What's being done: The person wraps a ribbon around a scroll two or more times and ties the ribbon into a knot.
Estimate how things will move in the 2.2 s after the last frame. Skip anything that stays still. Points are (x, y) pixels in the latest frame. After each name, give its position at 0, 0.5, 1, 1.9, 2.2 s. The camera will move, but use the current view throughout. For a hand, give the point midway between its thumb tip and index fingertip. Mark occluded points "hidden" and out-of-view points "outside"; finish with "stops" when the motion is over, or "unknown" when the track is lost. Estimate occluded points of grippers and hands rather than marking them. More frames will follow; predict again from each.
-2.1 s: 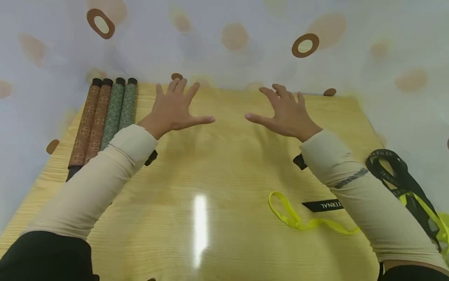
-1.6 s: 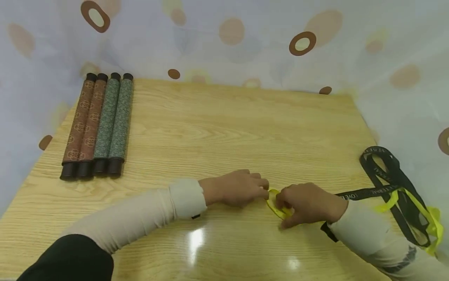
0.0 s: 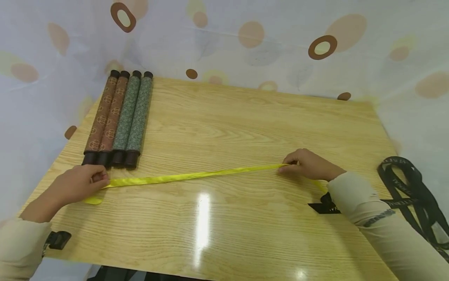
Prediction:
green patterned double scroll: (134, 118) (134, 118) (134, 118) (143, 115) (148, 114)
left hand: (120, 180) (99, 179) unknown
right hand: (283, 172) (296, 157) (292, 150) (304, 146) (305, 146)

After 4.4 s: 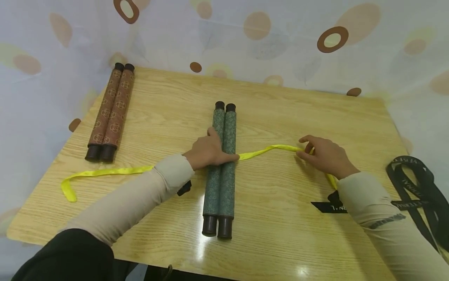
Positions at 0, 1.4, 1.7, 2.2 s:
left hand: (229, 147) (135, 112) (128, 89) (150, 46)
right hand: (299, 148) (319, 149) (314, 135) (318, 85)

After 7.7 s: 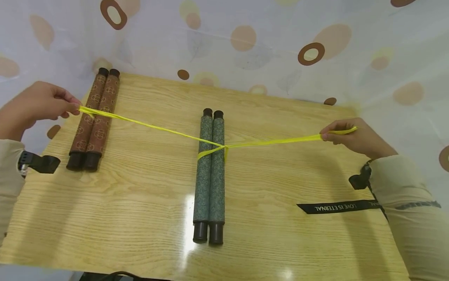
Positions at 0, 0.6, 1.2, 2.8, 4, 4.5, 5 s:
yellow satin ribbon: (221, 147) (214, 154) (212, 156) (214, 153) (210, 147) (216, 154) (212, 158)
left hand: (88, 107) (159, 135) (189, 153) (212, 153) (194, 137) (232, 169) unknown
right hand: (322, 136) (270, 148) (243, 166) (205, 105) (221, 140) (227, 136) (219, 143)

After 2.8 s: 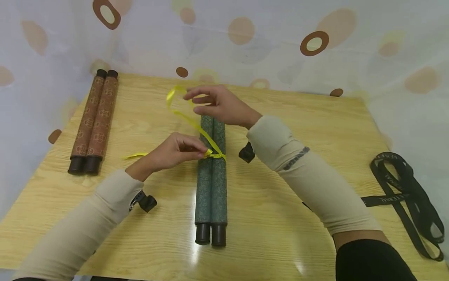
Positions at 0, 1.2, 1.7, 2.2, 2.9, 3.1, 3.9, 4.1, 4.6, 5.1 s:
left hand: (212, 153) (193, 137) (231, 170) unknown
right hand: (202, 104) (221, 139) (226, 135) (219, 143) (221, 149) (220, 149) (216, 158) (216, 151) (216, 157) (219, 156)

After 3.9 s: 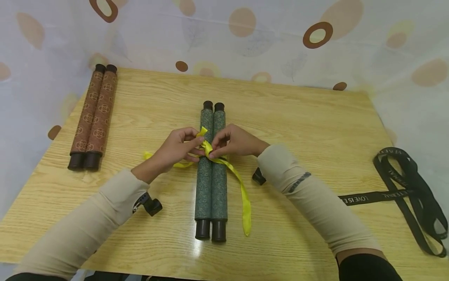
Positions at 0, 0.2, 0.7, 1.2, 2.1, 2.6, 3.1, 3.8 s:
left hand: (210, 141) (209, 140) (209, 141) (207, 140) (190, 149) (190, 146) (182, 148) (208, 178)
right hand: (217, 153) (217, 147) (217, 153) (220, 152) (256, 158) (256, 157) (231, 187) (227, 182)

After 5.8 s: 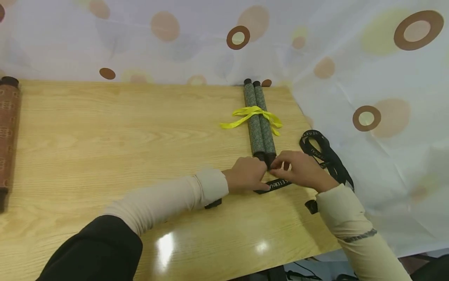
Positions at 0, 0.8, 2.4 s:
black ribbon with white lettering: (324, 160) (253, 190) hidden

